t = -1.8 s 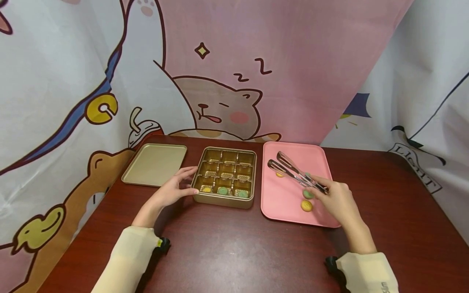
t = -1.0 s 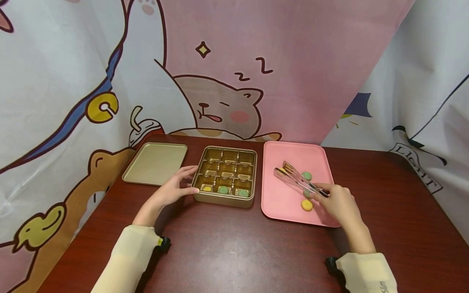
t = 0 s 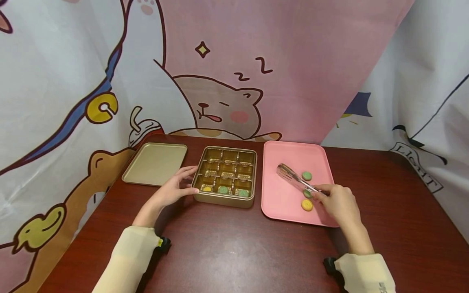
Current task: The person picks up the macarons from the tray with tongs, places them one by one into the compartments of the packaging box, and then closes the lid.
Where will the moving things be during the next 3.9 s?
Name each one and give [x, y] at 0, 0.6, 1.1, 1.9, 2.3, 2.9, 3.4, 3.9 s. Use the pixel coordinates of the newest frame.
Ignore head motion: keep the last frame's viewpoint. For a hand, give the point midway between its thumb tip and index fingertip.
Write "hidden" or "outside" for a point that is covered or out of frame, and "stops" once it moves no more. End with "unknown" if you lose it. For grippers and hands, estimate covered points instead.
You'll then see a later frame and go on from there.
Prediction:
metal tongs: [301, 181] [300, 178] [292, 176] [275, 176] [270, 177] [268, 177] [272, 177] [282, 176]
right hand: [320, 191] [319, 188] [312, 186] [292, 184] [287, 185] [285, 185] [288, 185] [297, 185]

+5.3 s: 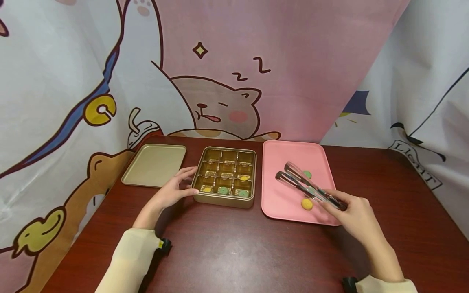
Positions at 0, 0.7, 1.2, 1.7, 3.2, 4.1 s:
metal tongs: [311, 187] [331, 208] [341, 216] [345, 218] [343, 215] [339, 210]
yellow macaron: [307, 204] [307, 204] [307, 204] [307, 204] [305, 199] [302, 194]
right hand: [329, 197] [348, 215] [359, 225] [364, 227] [361, 224] [356, 219]

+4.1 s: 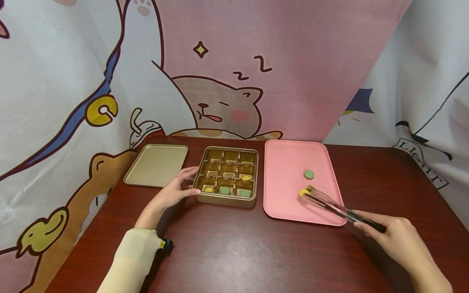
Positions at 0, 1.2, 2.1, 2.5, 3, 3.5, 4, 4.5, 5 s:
metal tongs: [342, 210] [317, 191] [276, 177] [264, 174] [266, 172] [285, 173] [309, 179] [328, 189] [337, 198]
yellow macaron: [304, 194] [281, 177] [244, 166] [234, 164] [227, 175] stops
right hand: [360, 219] [335, 200] [294, 185] [282, 182] [283, 180] [302, 182] [324, 188] [345, 197] [353, 207]

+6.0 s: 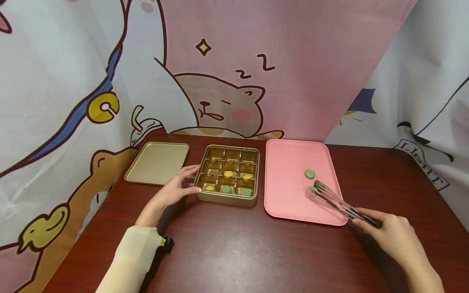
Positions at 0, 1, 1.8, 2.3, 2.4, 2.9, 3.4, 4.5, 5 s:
metal tongs: [343, 207] [343, 205] [334, 198] [318, 190] [312, 187] [287, 183] [264, 175] [241, 168] [260, 167]
green macaron: [314, 190] [313, 188] [306, 178] [290, 173] [284, 173] [259, 170] [238, 165] [211, 173] [211, 173]
right hand: [361, 216] [361, 215] [352, 207] [336, 198] [332, 197] [303, 192] [280, 183] [257, 174] [275, 174]

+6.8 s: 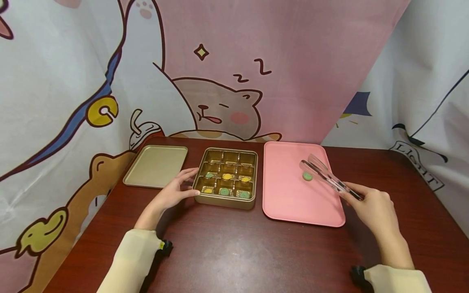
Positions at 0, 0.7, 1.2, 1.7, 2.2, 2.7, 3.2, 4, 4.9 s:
metal tongs: [332, 179] [333, 187] [333, 188] [332, 187] [329, 182] [316, 174] [296, 167] [275, 164] [274, 165]
green macaron: [308, 176] [308, 176] [311, 173] [311, 170] [307, 165] [295, 157] [275, 151] [254, 151] [251, 164]
right hand: [348, 187] [351, 196] [351, 197] [351, 196] [346, 191] [334, 183] [313, 174] [290, 170] [290, 172]

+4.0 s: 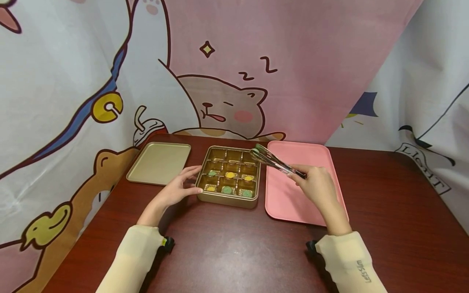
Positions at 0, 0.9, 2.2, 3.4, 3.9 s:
metal tongs: [279, 164] [278, 165] [309, 169] [333, 179] [338, 185]
green macaron: [258, 150] [254, 163] stops
right hand: [294, 170] [294, 171] [326, 176] [351, 188] [354, 193]

